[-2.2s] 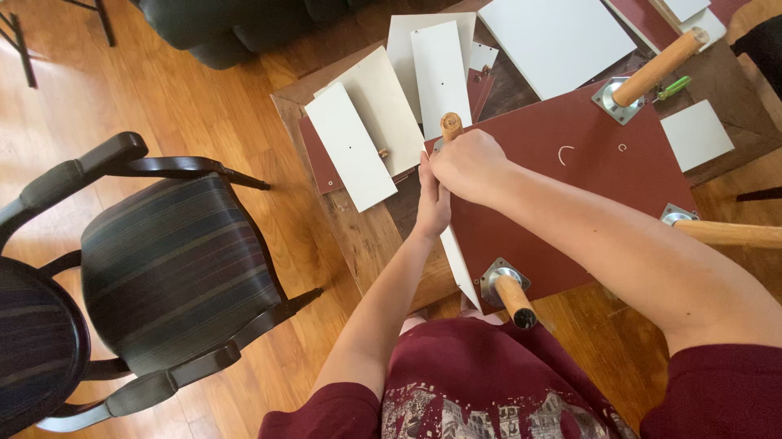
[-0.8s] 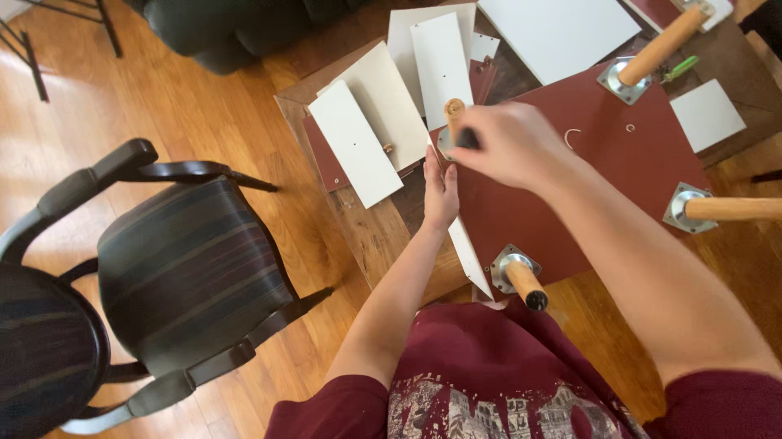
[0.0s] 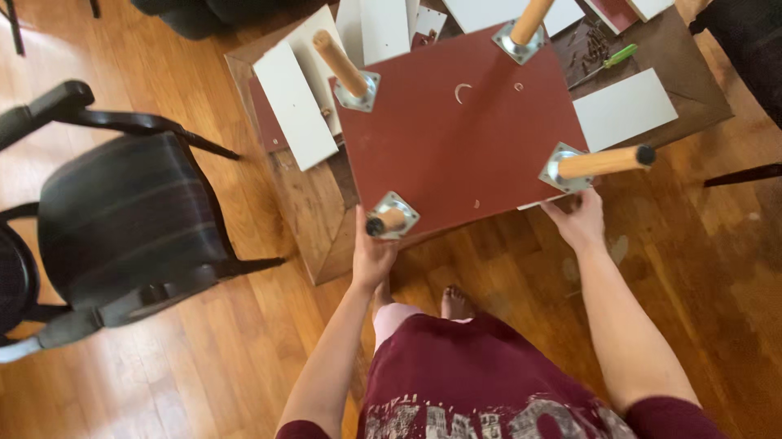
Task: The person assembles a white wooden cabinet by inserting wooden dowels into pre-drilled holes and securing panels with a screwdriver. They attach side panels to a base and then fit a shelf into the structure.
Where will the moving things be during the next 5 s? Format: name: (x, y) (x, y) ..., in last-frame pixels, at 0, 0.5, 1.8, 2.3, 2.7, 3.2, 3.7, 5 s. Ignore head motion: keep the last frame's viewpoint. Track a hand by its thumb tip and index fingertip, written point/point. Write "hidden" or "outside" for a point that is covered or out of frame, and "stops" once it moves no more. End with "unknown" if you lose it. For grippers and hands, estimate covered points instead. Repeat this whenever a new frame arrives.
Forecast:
white cabinet frame with red base and wooden legs: (462, 137) (461, 133) (455, 160) (446, 161) (435, 156) (435, 153) (433, 137) (441, 187)
left hand: (395, 243)/(360, 208) (384, 229)/(357, 208) (336, 204)/(331, 176) (338, 177)/(332, 161) (340, 166)/(325, 152) (339, 195)/(327, 181) (398, 301)/(385, 289) (332, 176)/(315, 154)
right hand: (546, 206)/(569, 195) (572, 168)/(580, 155) (569, 127)/(576, 123) (533, 124)/(550, 123) (525, 122)/(540, 120) (547, 126)/(545, 125) (537, 267)/(548, 258) (600, 105)/(605, 114)

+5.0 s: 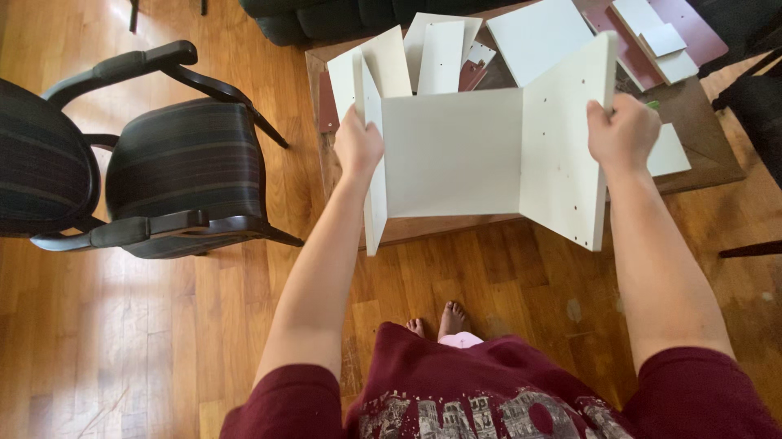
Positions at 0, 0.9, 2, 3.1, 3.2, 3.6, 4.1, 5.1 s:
white cabinet frame with red base and wooden legs: (453, 154) (447, 164) (445, 150) (448, 167) (449, 165) (445, 162) (447, 167) (467, 181)
black screwdriver: hidden hidden (552, 234) hidden hidden (539, 220) (534, 240) (489, 293)
left hand: (369, 123)/(360, 106) (361, 94)/(357, 80) (397, 210)/(374, 194) (386, 231)/(382, 227) (384, 227)/(377, 223) (387, 224)/(386, 225) (378, 222)/(376, 216) (383, 178)/(384, 169)
right hand: (593, 107)/(598, 118) (552, 55)/(567, 61) (530, 197)/(539, 183) (538, 166)/(538, 172) (534, 166)/(534, 171) (538, 176)/(532, 181) (533, 202)/(527, 209) (507, 259)/(503, 261)

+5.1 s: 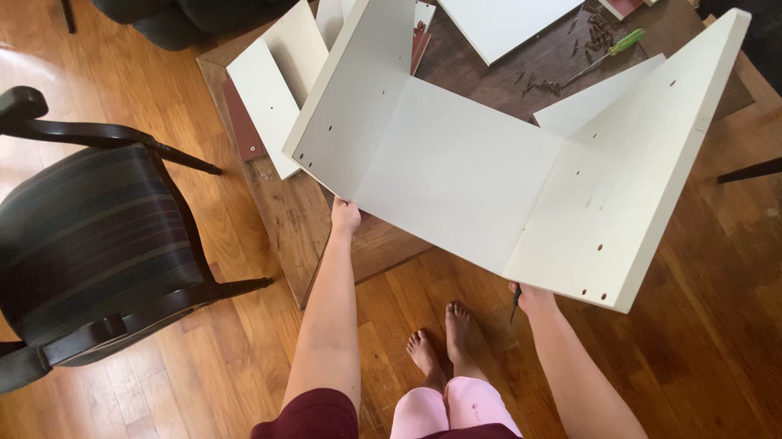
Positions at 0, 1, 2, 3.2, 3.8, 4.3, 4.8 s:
white cabinet frame with red base and wooden legs: (455, 174) (430, 187) (417, 200) (417, 188) (412, 180) (447, 181) (442, 175)
black screwdriver: (514, 300) (449, 301) hidden hidden hidden hidden hidden
left hand: (353, 195)/(351, 182) (443, 286)/(438, 259) (357, 314)/(356, 305) (380, 285)/(384, 276) (397, 285)/(399, 282) (380, 276)/(384, 268) (375, 260)/(375, 254)
right hand: (524, 256)/(520, 259) (456, 252)/(448, 251) (460, 181)/(457, 184) (450, 232)/(450, 232) (503, 147)/(509, 149) (540, 182)/(538, 186) (534, 184)/(536, 186)

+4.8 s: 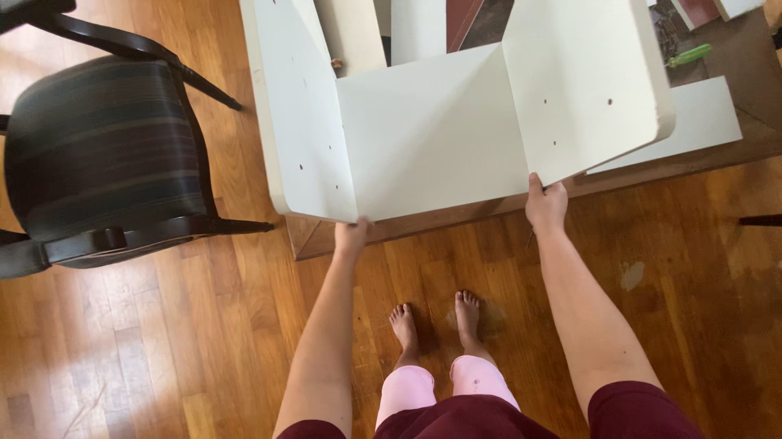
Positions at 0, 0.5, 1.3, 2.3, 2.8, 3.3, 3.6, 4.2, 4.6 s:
black screwdriver: hidden hidden hidden (610, 205) (712, 195) (689, 216) (665, 212) (700, 233) (751, 228)
white rectangular shelf panel: (690, 119) (690, 119) (690, 119) (677, 113) (664, 119) (665, 132) (689, 119) (711, 186) (696, 181)
left hand: (364, 217)/(365, 212) (369, 233)/(350, 222) (521, 228)/(524, 213) (558, 171)/(539, 169) (555, 167)/(545, 167) (560, 163)/(552, 153) (625, 154)/(605, 122) (576, 267)/(544, 208) (391, 253)/(423, 210)
right hand: (533, 172)/(536, 176) (526, 176)/(530, 183) (520, 180)/(529, 187) (622, 168)/(609, 175) (705, 140)/(729, 135) (695, 181)/(691, 175) (675, 181)/(666, 171) (729, 179)/(719, 175) outside

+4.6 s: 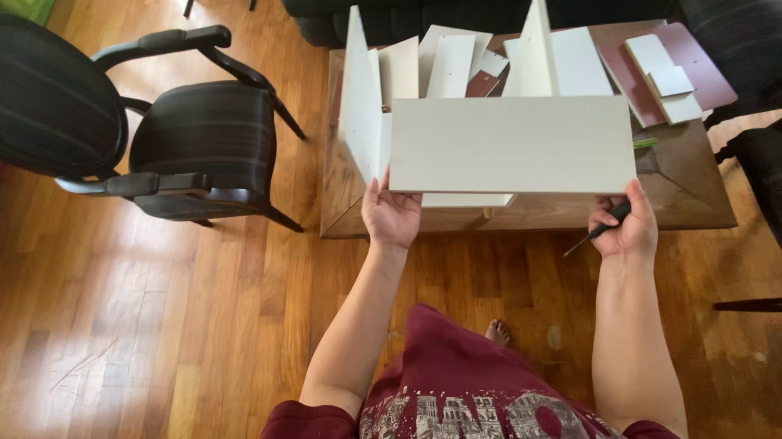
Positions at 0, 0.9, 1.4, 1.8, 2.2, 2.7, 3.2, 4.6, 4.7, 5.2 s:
black screwdriver: (600, 228) (545, 233) (538, 242) (543, 246) (550, 238) (491, 227) (501, 271) (471, 268) (468, 266) (471, 257)
white rectangular shelf panel: (512, 145) (456, 145) (456, 164) (451, 201) (443, 199) (444, 214) (473, 195) (466, 192) (460, 189) (456, 182)
left hand: (373, 182)/(396, 162) (382, 191)/(391, 180) (386, 210)/(394, 193) (377, 216)/(380, 195) (373, 211)/(376, 194) (408, 186)/(413, 172) (434, 172)/(425, 148) (411, 224)/(411, 218) stops
right hand: (634, 179)/(624, 176) (564, 197)/(563, 178) (553, 209)/(552, 189) (545, 206)/(545, 192) (572, 188)/(544, 189) (473, 230)/(478, 217) (483, 229)/(479, 232) (478, 227)/(473, 225) (475, 227)/(470, 225) (475, 216)/(470, 217)

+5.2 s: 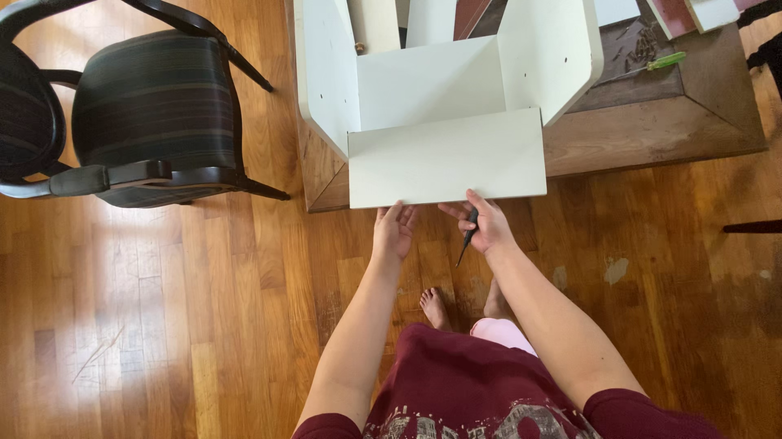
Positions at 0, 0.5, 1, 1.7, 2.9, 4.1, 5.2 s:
white cabinet frame with red base and wooden legs: (430, 90) (430, 90) (430, 90) (430, 90) (430, 90) (430, 90) (430, 62)
black screwdriver: (468, 234) (470, 215) hidden hidden hidden (542, 102) (564, 129)
white rectangular shelf panel: (446, 160) (444, 144) (434, 135) (433, 127) (428, 93) (424, 84) (431, 95)
left hand: (398, 202)/(394, 192) (427, 184)/(427, 178) (421, 164)/(417, 161) (444, 150)/(449, 149) (494, 124)/(469, 119) (486, 111)/(461, 108) (502, 119)/(476, 117)
right hand: (469, 189)/(463, 189) (471, 170)/(462, 175) (528, 164)/(548, 153) (526, 144)/(525, 147) (558, 100)/(550, 100) (532, 106)/(529, 105) (542, 95)/(540, 92)

